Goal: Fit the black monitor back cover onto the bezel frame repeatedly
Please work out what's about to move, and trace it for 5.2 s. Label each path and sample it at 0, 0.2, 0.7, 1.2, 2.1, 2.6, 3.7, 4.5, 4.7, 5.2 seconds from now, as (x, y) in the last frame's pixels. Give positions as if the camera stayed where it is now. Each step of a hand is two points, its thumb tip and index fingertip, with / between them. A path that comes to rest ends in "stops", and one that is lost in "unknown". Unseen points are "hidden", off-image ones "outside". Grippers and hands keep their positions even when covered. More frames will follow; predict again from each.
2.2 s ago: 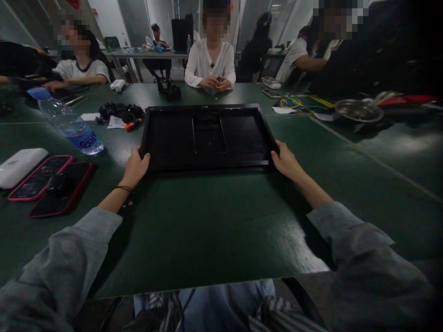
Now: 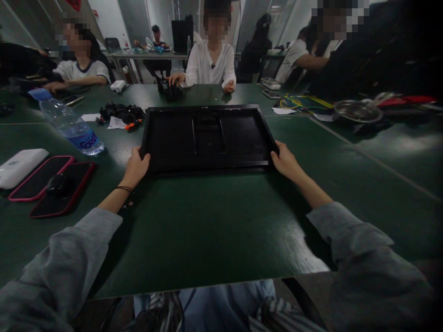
right hand: (270, 152)/(272, 140) (270, 152)/(272, 141) (273, 152)/(273, 141) (272, 151)/(272, 141) (272, 150)/(272, 141) (276, 149)/(276, 138) (278, 147)/(278, 136) (277, 148)/(276, 137) stops

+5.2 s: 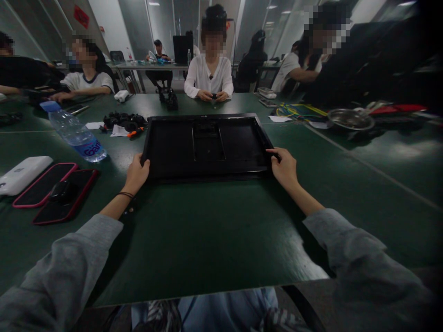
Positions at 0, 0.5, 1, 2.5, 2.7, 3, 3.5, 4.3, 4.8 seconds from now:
black monitor bezel frame: (207, 144) (207, 143) (209, 136) (234, 156) (271, 160) (329, 162) (340, 166) (252, 124) (173, 149)
black monitor back cover: (207, 148) (207, 148) (207, 148) (235, 159) (272, 164) (328, 164) (337, 166) (357, 179) (357, 179)
left hand: (148, 160)/(145, 154) (148, 160)/(146, 154) (147, 159)/(143, 152) (134, 174)/(135, 169) (123, 178)/(126, 174) (121, 179)/(123, 176) (121, 179)/(123, 176) unknown
right hand: (273, 158)/(266, 151) (274, 157)/(266, 151) (279, 154)/(272, 145) (310, 181)/(311, 163) (354, 197)/(363, 179) (387, 206)/(412, 201) (394, 215)/(423, 205) (344, 199)/(363, 162) (298, 178)/(308, 163)

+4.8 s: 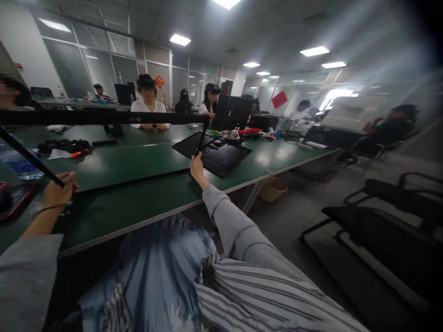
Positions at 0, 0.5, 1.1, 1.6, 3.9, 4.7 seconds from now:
black monitor bezel frame: (121, 150) (135, 145) (139, 167) (141, 171) hidden (140, 149)
right hand: (193, 157)/(198, 151) (189, 158)/(194, 153) (189, 165)/(191, 162) (189, 166)/(190, 163) unknown

